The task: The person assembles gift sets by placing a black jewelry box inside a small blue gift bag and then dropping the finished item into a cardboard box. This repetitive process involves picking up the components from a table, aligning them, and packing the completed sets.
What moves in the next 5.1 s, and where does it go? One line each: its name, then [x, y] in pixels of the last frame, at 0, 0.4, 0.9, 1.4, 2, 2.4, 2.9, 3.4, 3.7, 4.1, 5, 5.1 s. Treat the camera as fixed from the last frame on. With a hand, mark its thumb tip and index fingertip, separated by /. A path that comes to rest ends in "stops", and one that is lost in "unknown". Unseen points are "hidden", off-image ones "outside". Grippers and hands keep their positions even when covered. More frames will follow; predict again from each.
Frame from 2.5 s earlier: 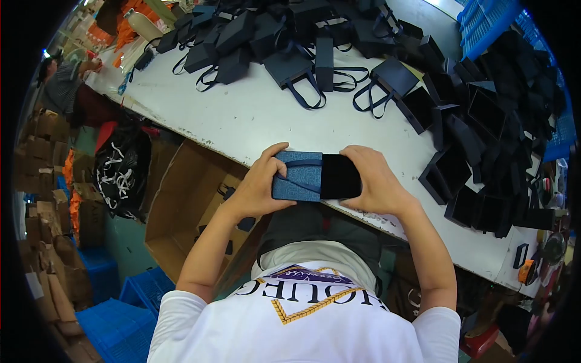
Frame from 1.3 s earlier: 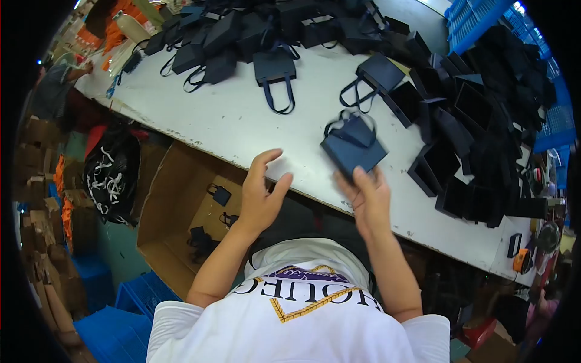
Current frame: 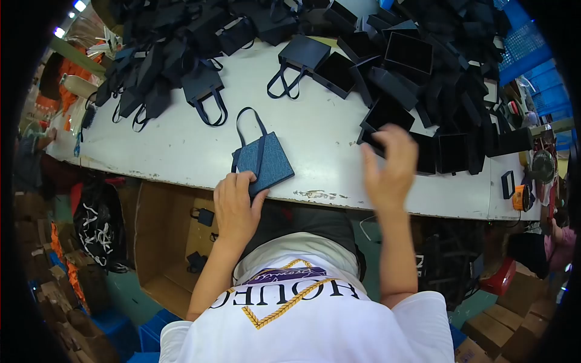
small blue gift bag: [263, 163] [251, 155] [258, 159] [241, 173] [233, 168] [241, 178] [237, 179] [186, 254] hidden hidden hidden hidden
black jewelry box: [388, 119] [377, 130] [318, 166] [305, 154] [261, 149] [276, 159] hidden hidden hidden hidden hidden hidden
small blue gift bag: [202, 83] [202, 83] [202, 83] [202, 83] [202, 83] [202, 83] [202, 83] [199, 80] [198, 79] [244, 159] [264, 156] [264, 160]
left hand: [261, 192]/[251, 179] [252, 179]/[233, 161] [255, 192]/[244, 172] [247, 200]/[227, 189] [243, 194]/[223, 187] [244, 205]/[231, 186] [256, 202]/[235, 179] [192, 250]/[184, 244] [205, 196]/[199, 189] [207, 164]/[189, 142] [255, 186]/[239, 180] [267, 198]/[245, 189]
right hand: [365, 150]/[377, 138] [371, 161]/[399, 131] [315, 195]/[340, 160] [323, 146]/[323, 132] [274, 145]/[277, 120] [286, 150]/[282, 127] [228, 187]/[245, 151] [226, 85]/[208, 78] [215, 77]/[208, 73] [265, 149]/[264, 159] [289, 157]/[288, 159] [288, 158]/[290, 157]

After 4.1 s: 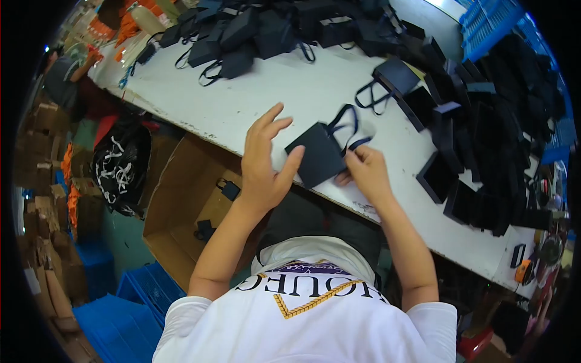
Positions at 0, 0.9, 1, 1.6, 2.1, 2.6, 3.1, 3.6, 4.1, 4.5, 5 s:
small blue gift bag: [318, 154] [339, 159] [336, 162] [326, 158] [294, 158] [295, 160] [292, 158] [306, 169] [306, 175] [306, 175] [192, 189]
black jewelry box: [483, 125] [483, 125] [483, 125] [485, 119] [366, 180] [338, 136] [324, 154] hidden hidden hidden hidden
left hand: [298, 149]/[289, 120] [326, 185]/[315, 174] [331, 200]/[315, 184] [321, 184]/[305, 174] [291, 188]/[273, 174] [290, 192]/[271, 179] [289, 187]/[270, 176] [311, 199]/[300, 176] [308, 202]/[284, 184] [308, 202]/[284, 184] [206, 197]/[189, 202]
right hand: [344, 153]/[339, 161] [361, 168]/[358, 169] [360, 168]/[360, 167] [488, 142]/[494, 94] [369, 212]/[378, 159] [342, 158]/[359, 116] [328, 174]/[330, 131] [289, 190]/[316, 128] [333, 166]/[329, 151] [325, 158]/[326, 155] [388, 244]/[391, 245]

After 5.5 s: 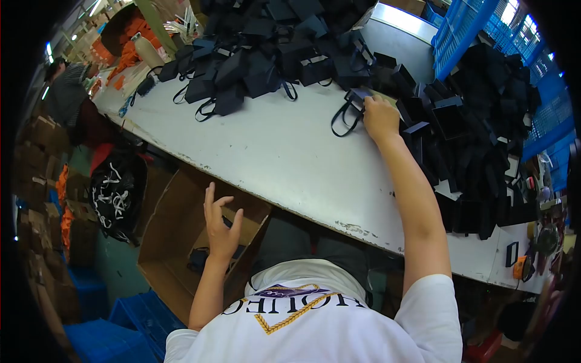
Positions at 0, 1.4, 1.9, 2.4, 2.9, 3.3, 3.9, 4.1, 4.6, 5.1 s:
small blue gift bag: [361, 99] [327, 190] [328, 189] [307, 184] [295, 185] [290, 186] [287, 189] [290, 197] [265, 179] hidden
black jewelry box: hidden [448, 158] [448, 158] [447, 158] [425, 177] [331, 174] [324, 192] [325, 201] hidden hidden
small blue gift bag: hidden [351, 73] [351, 73] [351, 73] [351, 73] [351, 73] [351, 73] [351, 73] [351, 73] [316, 90]
left hand: [238, 211]/[229, 198] [312, 199]/[309, 199] [319, 214]/[307, 199] [300, 211]/[292, 186] [285, 209]/[277, 181] [283, 213]/[273, 180] [279, 215]/[271, 186] [283, 221]/[278, 188] [275, 198]/[255, 177] [235, 209]/[213, 184]
right hand: [367, 110]/[367, 104] [341, 194]/[340, 195] [438, 155]/[463, 157] [436, 152]/[467, 159] [415, 203]/[447, 164] [332, 203]/[347, 155] [336, 215]/[322, 168] [339, 221]/[316, 178] [279, 148]/[287, 107] [309, 96]/[317, 90]

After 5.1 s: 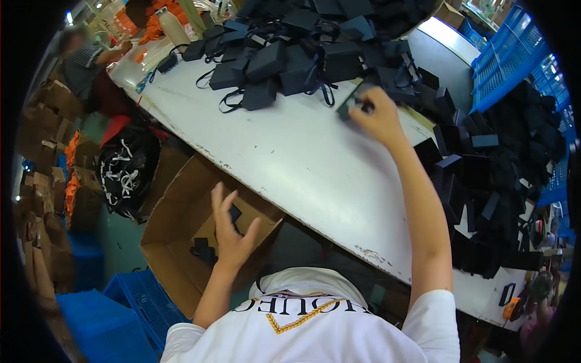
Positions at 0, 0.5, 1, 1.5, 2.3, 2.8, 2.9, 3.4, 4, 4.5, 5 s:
small blue gift bag: [357, 101] [362, 208] [359, 207] [354, 206] [333, 197] [313, 203] [312, 203] [313, 198] [326, 214] [232, 217] hidden
black jewelry box: [452, 199] [452, 199] [455, 205] [458, 212] [409, 193] [359, 179] [358, 178] [348, 184] hidden hidden hidden
left hand: [255, 220]/[234, 192] [365, 239]/[381, 193] [353, 201]/[366, 195] [345, 207]/[349, 205] [330, 228]/[317, 216] [311, 230]/[295, 223] [312, 230]/[292, 224] [312, 225]/[293, 220] [329, 241]/[320, 228] [241, 218]/[224, 199] [272, 80]/[279, 41]
right hand: [352, 109]/[360, 103] [396, 230]/[400, 223] [446, 214]/[447, 202] [469, 198]/[464, 189] [423, 206]/[429, 188] [373, 185]/[387, 166] [373, 184]/[387, 165] [365, 189]/[378, 166] [335, 218]/[348, 197] [378, 182]/[379, 172] [361, 189]/[360, 181]

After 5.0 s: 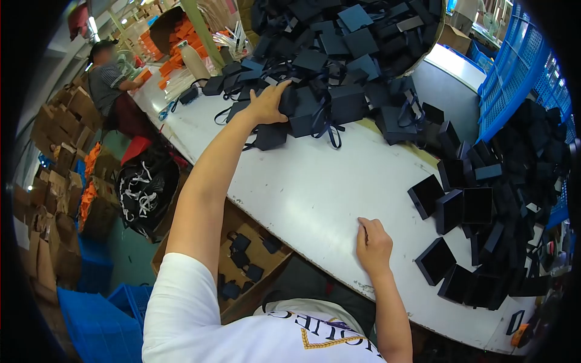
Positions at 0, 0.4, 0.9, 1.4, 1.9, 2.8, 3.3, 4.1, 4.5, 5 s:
small blue gift bag: [283, 99] [339, 213] [344, 245] [346, 243] [337, 241] [320, 239] [318, 234] [297, 232] [221, 250] hidden
black jewelry box: [427, 196] [427, 196] [427, 196] [427, 196] [424, 193] [371, 230] [347, 235] hidden hidden hidden
small blue gift bag: hidden hidden [353, 140] [353, 140] [353, 140] [353, 140] [353, 140] [353, 140] [344, 137] [345, 221]
left hand: [282, 122]/[289, 84] [320, 230]/[343, 230] [330, 218]/[324, 209] [339, 255]/[327, 247] [335, 262]/[323, 249] [311, 262]/[295, 253] [310, 260]/[293, 248] [302, 256]/[290, 231] [227, 262]/[196, 242] [304, 253]/[290, 220]
right hand: [362, 228]/[360, 221] [376, 229]/[375, 221] [347, 279]/[345, 262] [347, 277]/[343, 259] [418, 211]/[421, 205] [364, 248]/[392, 212] [350, 254]/[352, 213] [292, 235]/[302, 189] [343, 148]/[325, 120] [340, 248]/[368, 182]

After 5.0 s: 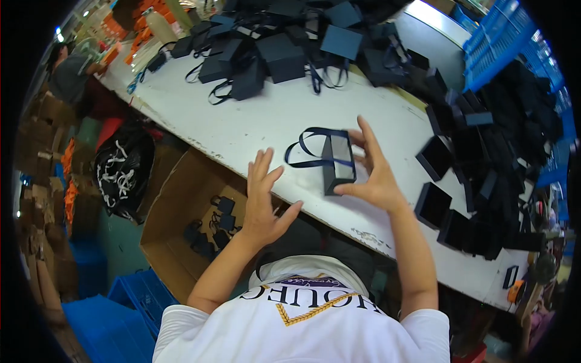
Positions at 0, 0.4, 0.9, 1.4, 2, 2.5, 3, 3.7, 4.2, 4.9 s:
small blue gift bag: [338, 162] [341, 194] [335, 190] [313, 180] [306, 181] [307, 179] [303, 182] [231, 197] hidden hidden
black jewelry box: [436, 158] [436, 158] [436, 158] [386, 168] [381, 176] [355, 148] [344, 182] hidden hidden hidden
small blue gift bag: [281, 57] [281, 57] [281, 57] [281, 57] [281, 57] [281, 57] [281, 57] [281, 57] [313, 132] [342, 187]
left hand: [296, 201]/[278, 163] [344, 222]/[342, 184] [326, 216]/[326, 197] [307, 205]/[291, 199] [297, 205]/[280, 198] [308, 207]/[287, 193] [298, 211]/[284, 190] [249, 210]/[212, 197] [263, 189]/[247, 165] [370, 195]/[360, 187]
right hand: [335, 191]/[360, 118] [340, 217]/[362, 169] [393, 203]/[392, 202] [393, 189]/[388, 185] [393, 170]/[363, 162] [354, 171]/[382, 137] [350, 204]/[348, 162] [287, 121]/[296, 83] [339, 143]/[327, 129] [357, 221]/[352, 200]

